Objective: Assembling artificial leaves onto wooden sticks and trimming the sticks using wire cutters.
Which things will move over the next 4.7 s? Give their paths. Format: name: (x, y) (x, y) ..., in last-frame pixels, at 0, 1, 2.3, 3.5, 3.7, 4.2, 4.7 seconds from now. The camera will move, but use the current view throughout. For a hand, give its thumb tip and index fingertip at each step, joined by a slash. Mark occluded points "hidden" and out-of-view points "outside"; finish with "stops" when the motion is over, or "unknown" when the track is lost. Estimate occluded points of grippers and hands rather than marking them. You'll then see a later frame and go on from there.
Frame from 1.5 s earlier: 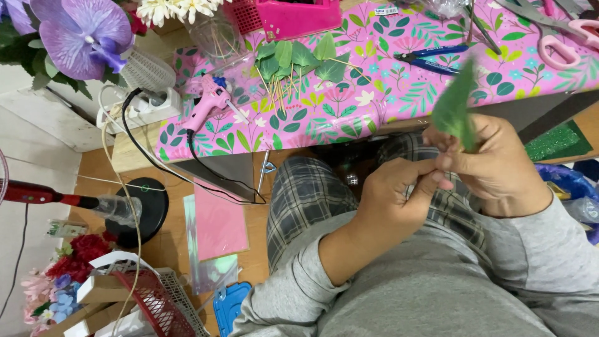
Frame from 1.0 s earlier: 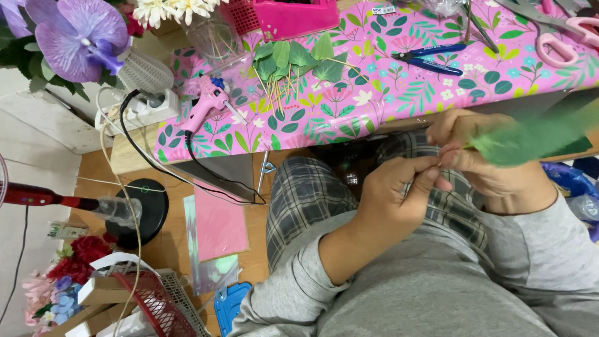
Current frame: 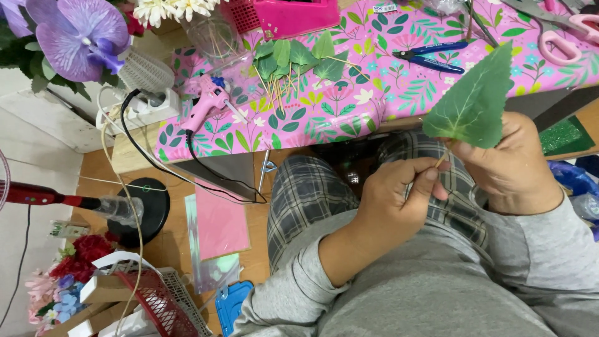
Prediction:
green artificial leaf on a wooden stick: (473, 103) (491, 115) (463, 115) (353, 114) (295, 116) (268, 121) (282, 124)
left hand: (436, 174)/(444, 166) (430, 168)/(428, 150) (417, 166)/(414, 159) (352, 144)/(354, 144) (309, 144)/(312, 139) (284, 146)/(286, 142) (292, 145)/(295, 144)
right hand: (459, 149)/(460, 135) (448, 149)/(450, 141) (427, 154)/(428, 149) (368, 138)/(362, 125) (349, 46)/(340, 39) outside/(344, 5) (330, 4)/(339, 12)

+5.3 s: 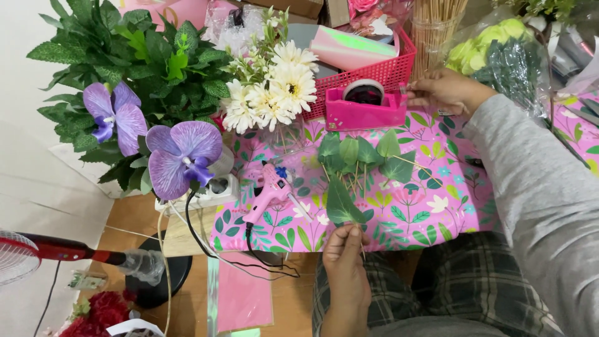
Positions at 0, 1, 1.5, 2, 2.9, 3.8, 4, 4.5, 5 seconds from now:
green artificial leaf on a wooden stick: (343, 204) (370, 192) (463, 210) (519, 232) (534, 261) (575, 288) (578, 294) (549, 276) (523, 255)
piece of clear tape: (403, 89) (425, 173) (455, 251) hidden hidden hidden hidden hidden hidden
left hand: (356, 231)/(358, 228) (378, 231)/(380, 226) (454, 260)/(449, 250) (480, 285)/(478, 275) (477, 280)/(472, 283) (497, 292)/(499, 281) (497, 291)/(501, 288) (502, 298)/(501, 297) (500, 300)/(507, 307)
right hand: (415, 85)/(408, 90) (439, 176)/(438, 176) (472, 261)/(465, 254) (483, 269)/(484, 260) (502, 281)/(494, 242) (513, 287)/(509, 275) (517, 291)/(516, 274) (526, 295)/(524, 287) (514, 293)/(516, 288)

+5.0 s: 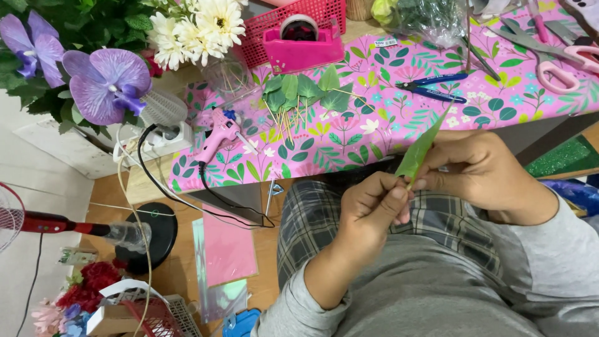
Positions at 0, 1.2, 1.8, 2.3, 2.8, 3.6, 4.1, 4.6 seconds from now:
green artificial leaf on a wooden stick: (420, 152) (463, 161) (451, 153) (441, 145) (464, 139) (440, 141) (446, 127) (467, 134)
left hand: (402, 192)/(408, 197) (416, 196)/(413, 194) (418, 198)/(410, 188) (422, 201)/(419, 199) (425, 201)/(429, 201) (427, 200)/(430, 194) (425, 198)/(431, 187) (424, 195)/(432, 186)
right hand: (419, 188)/(419, 183) (423, 193)/(417, 178) (429, 181)/(423, 163) (435, 192)/(432, 184) (431, 195)/(421, 179) (451, 191)/(432, 172) (453, 210)/(432, 165) (458, 198)/(434, 150)

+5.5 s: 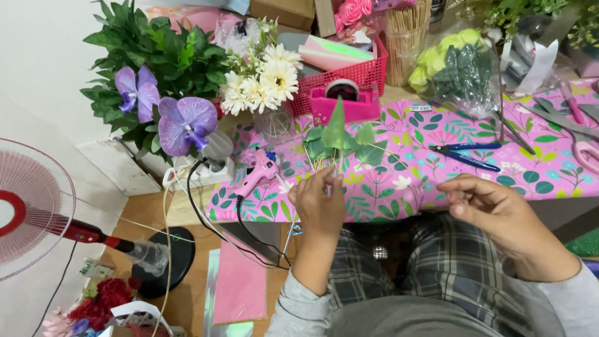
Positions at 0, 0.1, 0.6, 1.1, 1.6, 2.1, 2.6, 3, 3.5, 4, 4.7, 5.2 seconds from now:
green artificial leaf on a wooden stick: (335, 129) (324, 130) (324, 136) (324, 138) (322, 145) (313, 139) stops
green artificial leaf: (372, 154) (372, 154) (372, 154) (372, 154) (372, 154) (372, 154) (372, 154) (372, 154) (364, 153) (344, 137) (355, 172) (364, 209)
thin wooden stick: (387, 152) (387, 152) (387, 152) (369, 136) (367, 131) (365, 128) (369, 126) (374, 124) (379, 122) (391, 115) (402, 208) (373, 334)
left hand: (340, 179)/(333, 169) (329, 174)/(325, 170) (317, 169)/(318, 170) (332, 162)/(333, 163) (333, 173)/(334, 174) (311, 158)/(308, 154) (315, 154)/(310, 145) (354, 173)/(351, 170) (351, 169)/(349, 172) (355, 172)/(356, 169) (376, 210)/(383, 202) (389, 248)/(397, 239)
right hand: (455, 212)/(444, 188) (452, 202)/(442, 183) (407, 170)/(404, 160) (384, 158)/(387, 153) (380, 158)/(382, 154) (381, 157)/(382, 153) (381, 152)/(382, 149) (382, 149)/(383, 147) (384, 144)/(385, 144) (399, 132)/(398, 126) (451, 174)/(445, 167) (431, 275)/(429, 265)

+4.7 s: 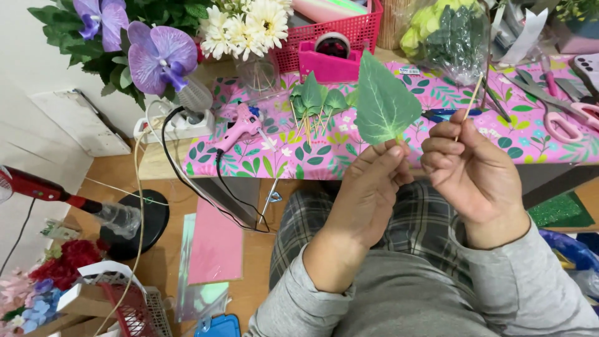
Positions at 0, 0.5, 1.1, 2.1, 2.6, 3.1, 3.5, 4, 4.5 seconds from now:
green artificial leaf: (384, 104) (394, 139) (410, 142) (404, 151) (429, 157) (458, 162) (480, 166) (466, 157) (402, 142)
thin wooden stick: (470, 105) (441, 196) (430, 196) (428, 202) (423, 210) (426, 225) (425, 225) (434, 199) (380, 175)
left hand: (392, 154)/(399, 146) (405, 189)/(414, 181) (415, 193)/(422, 187) (409, 203)/(415, 194) (415, 205)/(418, 200) (424, 205)/(427, 201) (432, 206)/(433, 203) (430, 207)/(427, 200) (374, 184)/(370, 180)
right hand: (467, 122)/(463, 113) (440, 218)/(440, 208) (438, 220)/(435, 211) (431, 228)/(432, 212) (422, 225)/(425, 213) (442, 206)/(442, 184) (452, 203)/(451, 184) (447, 197)/(443, 183) (402, 171)/(399, 157)

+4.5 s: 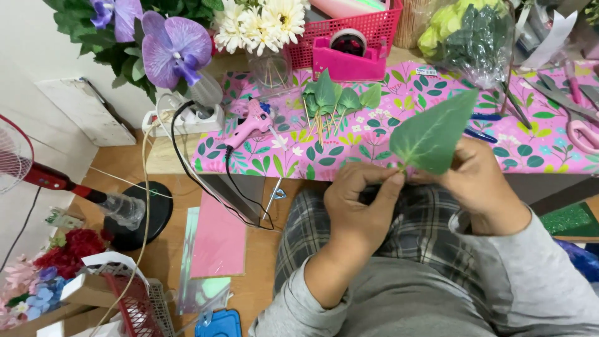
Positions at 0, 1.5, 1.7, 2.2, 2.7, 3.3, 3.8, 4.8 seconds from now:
green artificial leaf: (432, 137) (332, 129) (333, 128) (334, 129) (336, 127) (335, 121) (407, 135) (515, 169)
thin wooden stick: (402, 170) (325, 152) (326, 153) (326, 153) (326, 151) (337, 155) (403, 195) (460, 212)
piece of clear tape: hidden hidden hidden (385, 56) (385, 57) (387, 58) (428, 137) (462, 205)
left hand: (398, 180)/(394, 175) (330, 158)/(328, 155) (329, 158)/(326, 156) (329, 158)/(327, 155) (329, 157)/(327, 154) (335, 157)/(335, 152) (396, 178)/(400, 171) (457, 224)/(458, 213)
right hand: (424, 167)/(421, 152) (387, 49)/(387, 57) (396, 50)/(395, 50) (394, 46)/(392, 55) (394, 54)/(391, 58) (395, 57)/(395, 62) (445, 171)/(455, 170) (472, 216)/(476, 211)

